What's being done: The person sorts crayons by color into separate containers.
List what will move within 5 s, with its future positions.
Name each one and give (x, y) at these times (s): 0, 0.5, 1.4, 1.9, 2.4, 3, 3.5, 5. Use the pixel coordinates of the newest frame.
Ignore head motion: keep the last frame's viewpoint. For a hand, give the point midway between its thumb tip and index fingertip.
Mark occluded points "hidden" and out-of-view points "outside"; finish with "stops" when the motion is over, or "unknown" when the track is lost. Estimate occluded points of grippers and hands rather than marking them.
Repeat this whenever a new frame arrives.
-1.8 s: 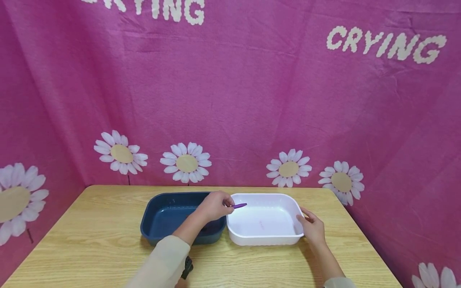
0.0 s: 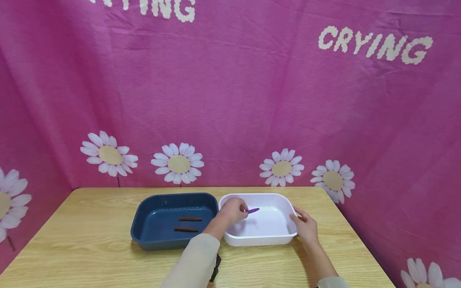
purple crayon: (251, 210) (249, 221) stops
left hand: (250, 210) (251, 211) (247, 210) (241, 212) (232, 223) (219, 241) (201, 260) outside

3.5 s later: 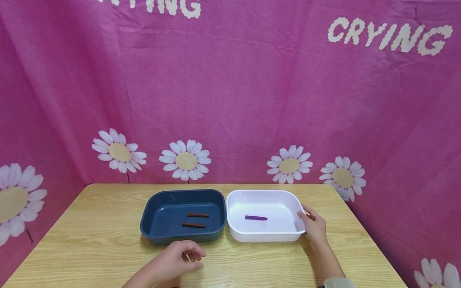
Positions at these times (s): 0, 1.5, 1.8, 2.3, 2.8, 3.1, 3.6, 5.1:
purple crayon: hidden hidden (193, 286) (199, 266) (206, 250) (214, 241) (226, 229) (246, 205)
left hand: (208, 255) (194, 286) (195, 282) (200, 264) (208, 248) (214, 238) (226, 227) (246, 205)

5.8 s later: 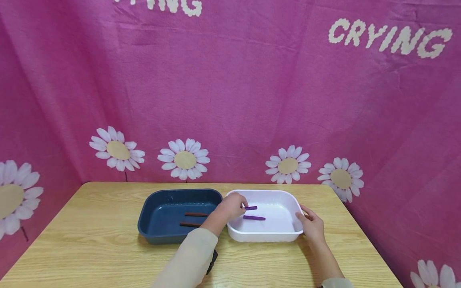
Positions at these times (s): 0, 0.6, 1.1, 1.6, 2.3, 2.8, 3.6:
purple crayon: (250, 208) (257, 218) (258, 226) stops
left hand: (248, 206) (255, 214) (256, 217) (254, 215) (252, 208) (242, 206) (221, 214)

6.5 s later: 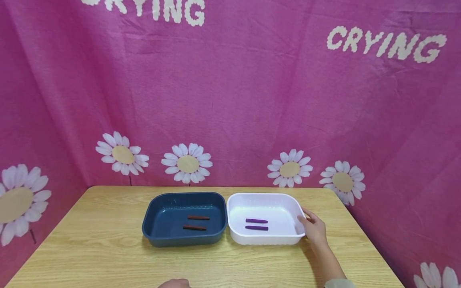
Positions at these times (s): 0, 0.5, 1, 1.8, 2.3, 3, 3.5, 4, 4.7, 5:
purple crayon: hidden hidden (207, 260) (220, 221) (230, 210) (235, 203) (241, 200) (244, 198) (248, 202) (250, 204)
left hand: outside (202, 287) (206, 260) (217, 222) (226, 211) (232, 204) (238, 202) (241, 199) (245, 202) (247, 203)

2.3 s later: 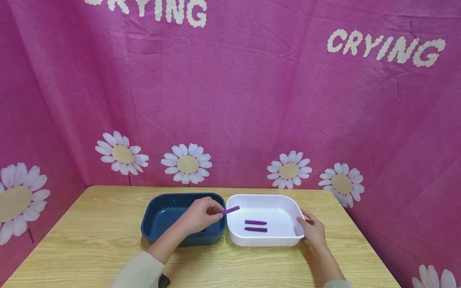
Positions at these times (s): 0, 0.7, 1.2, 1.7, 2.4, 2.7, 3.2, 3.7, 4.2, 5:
purple crayon: (230, 210) (235, 204) (241, 201) (243, 199) (248, 203) (250, 205) (253, 208) (254, 213) (251, 217) (251, 217)
left hand: (226, 212) (232, 205) (238, 203) (241, 200) (244, 203) (247, 204) (249, 207) (250, 211) (250, 209) (252, 206)

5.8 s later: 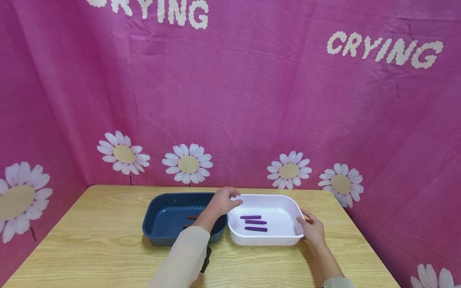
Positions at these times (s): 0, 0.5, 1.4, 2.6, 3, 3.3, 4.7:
left hand: (244, 196) (231, 192) (222, 201) (216, 235) (210, 265) (210, 277) (33, 182)

